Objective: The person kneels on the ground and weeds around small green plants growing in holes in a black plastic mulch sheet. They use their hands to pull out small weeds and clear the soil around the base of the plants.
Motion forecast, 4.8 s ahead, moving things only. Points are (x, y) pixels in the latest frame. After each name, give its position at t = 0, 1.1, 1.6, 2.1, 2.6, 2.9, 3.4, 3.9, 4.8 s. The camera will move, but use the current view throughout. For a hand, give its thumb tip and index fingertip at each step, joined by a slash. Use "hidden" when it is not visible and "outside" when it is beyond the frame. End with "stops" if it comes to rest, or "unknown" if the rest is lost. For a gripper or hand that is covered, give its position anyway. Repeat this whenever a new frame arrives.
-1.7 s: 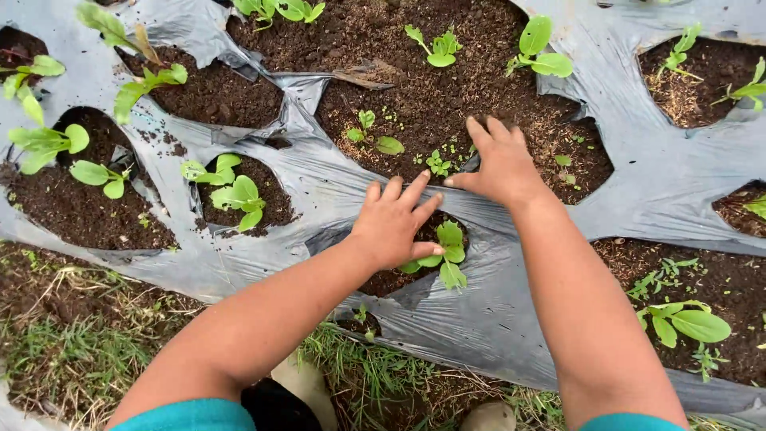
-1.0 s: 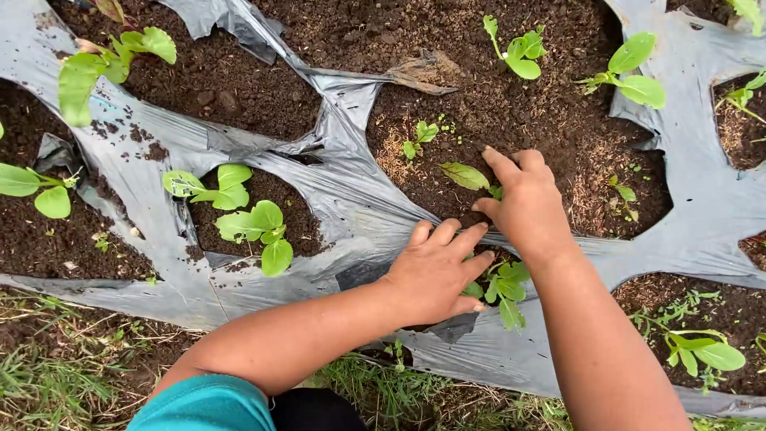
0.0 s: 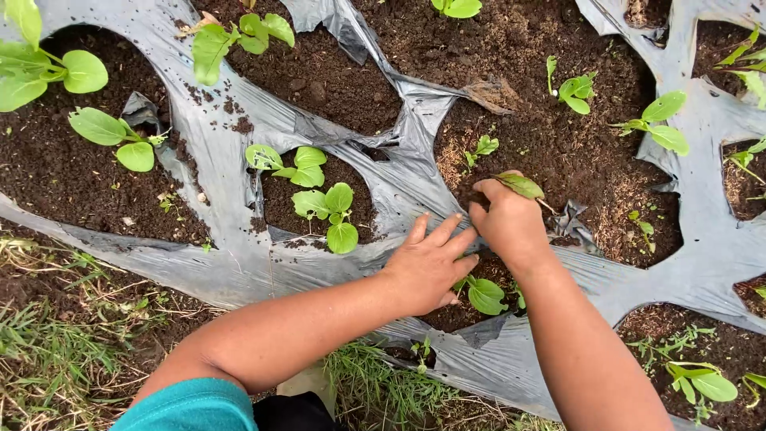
left hand: (453, 297)/(473, 258) (436, 308)/(461, 262) (436, 309)/(462, 264) (473, 306)/(502, 268) (501, 253)/(511, 249) (509, 257)/(517, 259) (503, 252)/(518, 249) (507, 249)/(516, 256) (481, 345)/(499, 339)
right hand: (472, 201)/(480, 184) (498, 136)/(506, 112) (505, 210)/(505, 194) (495, 344)/(493, 322) (506, 262)/(516, 249) (517, 250)/(516, 256) (478, 309)/(479, 292) (422, 301)/(432, 281) (544, 301)/(538, 285)

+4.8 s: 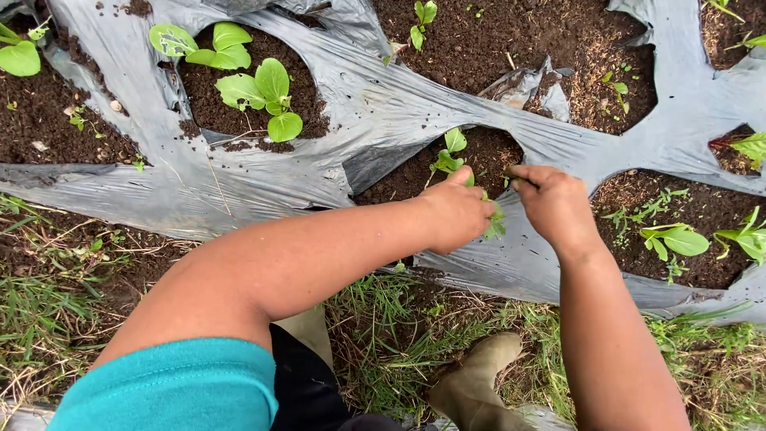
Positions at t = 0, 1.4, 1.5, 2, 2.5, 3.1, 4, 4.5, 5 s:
left hand: (458, 233)/(476, 227) (439, 220)/(454, 221) (442, 214)/(473, 212) (502, 189)/(507, 177) (446, 130)/(464, 107) (435, 137)/(451, 113) (434, 145)/(451, 123) (431, 139)/(445, 119) (431, 145)/(442, 121)
right hand: (519, 183)/(512, 168) (494, 177)/(497, 162) (504, 236)/(496, 212) (408, 219)/(411, 208) (413, 197)/(426, 167) (428, 202)/(435, 194) (428, 192)/(431, 168) (446, 185)/(461, 168) (454, 189)/(453, 182)

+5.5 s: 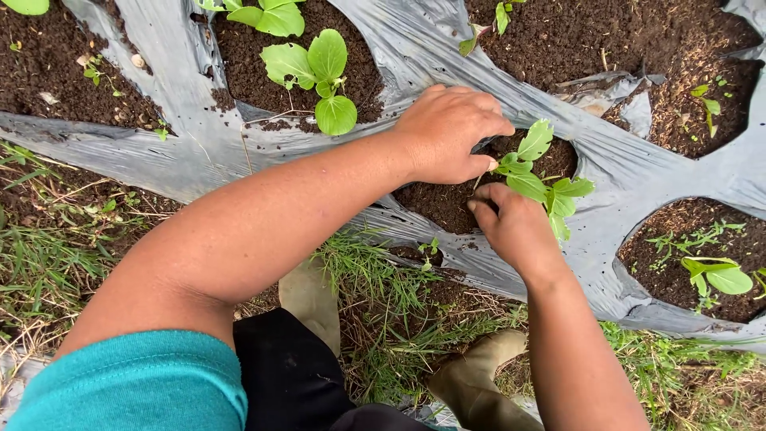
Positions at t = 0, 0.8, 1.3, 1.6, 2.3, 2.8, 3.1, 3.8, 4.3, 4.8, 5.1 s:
narrow-leaved weed tuft: (691, 239) (691, 239) (691, 239) (691, 239) (691, 239) (691, 239) (691, 239) (678, 248) (648, 247) (649, 251) (660, 244)
left hand: (492, 161)/(508, 129) (562, 132)/(572, 97) (552, 151)/(566, 98) (559, 158)/(581, 96) (712, 326)/(738, 285) (666, 327)/(684, 296) (654, 325)/(669, 294) (654, 329)/(668, 298) (646, 330)/(661, 299) (639, 331)/(658, 302) (642, 335)/(663, 304)
right hand: (472, 207)/(474, 199) (459, 308)/(466, 318) (551, 341)/(550, 305) (731, 304)/(754, 285) (664, 235)/(673, 229) (693, 251)/(712, 219) (697, 245)/(691, 245) (689, 255)/(688, 238) (657, 241)/(652, 235) (646, 269)/(651, 244) (671, 242)/(669, 239)

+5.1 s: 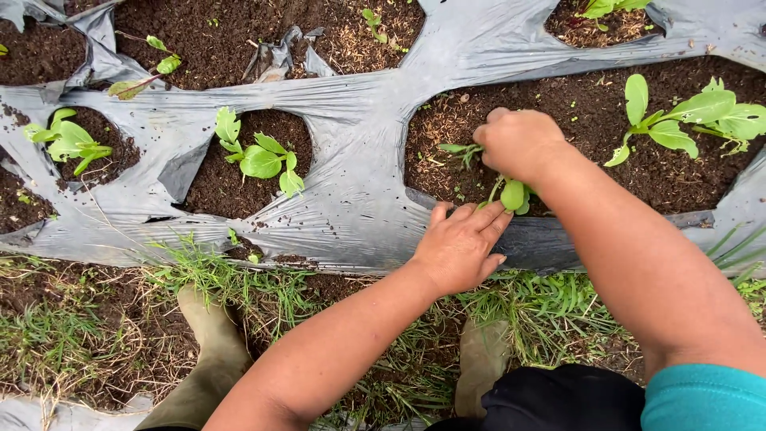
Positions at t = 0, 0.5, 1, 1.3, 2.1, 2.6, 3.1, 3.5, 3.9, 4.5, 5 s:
narrow-leaved weed tuft: (464, 151) (563, 178) (575, 84) (516, 120) (470, 212) (437, 276) hidden hidden hidden hidden hidden
left hand: (499, 259)/(507, 214) (498, 217)/(522, 186) (481, 212)/(484, 176) (475, 210)/(480, 173) (491, 148)/(518, 113) (470, 130)/(497, 94) (489, 228)/(531, 196) (419, 211)/(445, 178) (404, 209)/(429, 180) (390, 204)/(410, 178) (410, 192)/(427, 163)
right hand: (484, 145)/(492, 144) (554, 213)/(566, 162) (563, 109)/(586, 77) (532, 136)/(546, 124) (467, 190)/(481, 183) (458, 284)/(439, 247) (508, 131)/(529, 102) (436, 133)/(458, 84) (447, 116)/(450, 111) (423, 154)/(421, 131) (445, 180)/(444, 156)

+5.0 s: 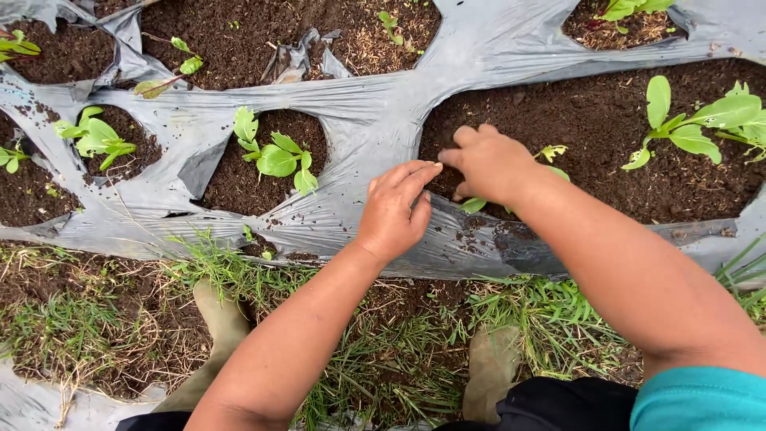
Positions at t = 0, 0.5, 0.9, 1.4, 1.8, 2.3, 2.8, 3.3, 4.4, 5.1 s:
left hand: (423, 196)/(440, 168) (397, 145)/(402, 117) (411, 94)/(399, 91) (395, 47)/(393, 14) (394, 13)/(404, 15) outside/(403, 35) (395, 57)/(397, 54) (396, 115)/(388, 87) (374, 71)/(384, 45) (342, 112)/(353, 105)
right hand: (458, 185)/(458, 161) (452, 168)/(453, 153) (430, 100)/(463, 92) (428, 51)/outside (413, 72)/(416, 40) (381, 60)/(373, 42) (406, 8)/outside (381, 20)/outside (414, 29)/(413, 40) (340, 72)/(336, 38)

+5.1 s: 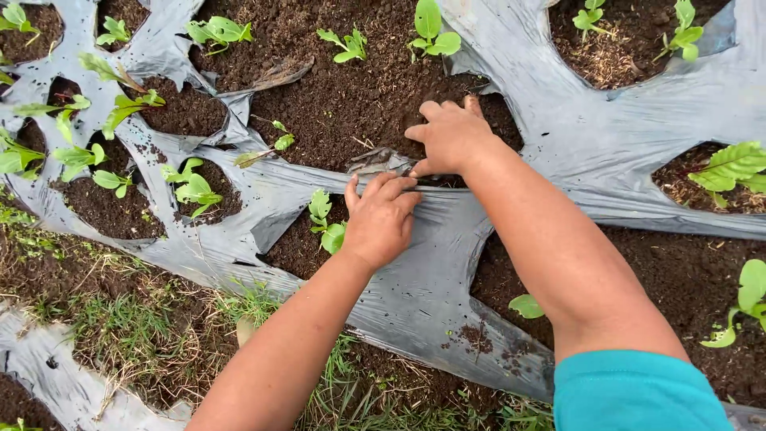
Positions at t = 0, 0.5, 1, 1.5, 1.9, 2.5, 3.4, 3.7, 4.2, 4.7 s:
left hand: (408, 209)/(419, 202) (398, 235)/(408, 221) (513, 252)/(491, 187) (509, 246)/(490, 182) (509, 248)/(491, 183) (528, 229)/(495, 174) outside/(755, 298) (749, 349)/(732, 291) (670, 269)/(645, 213) (670, 268)/(656, 205)
right hand: (412, 169)/(413, 135) (504, 196)/(499, 167) (663, 321)/(679, 283) (624, 277)/(648, 256) (658, 332)/(699, 315) (756, 286)/outside (763, 324)/(764, 296) outside (739, 220)/outside (688, 148)/(698, 154)

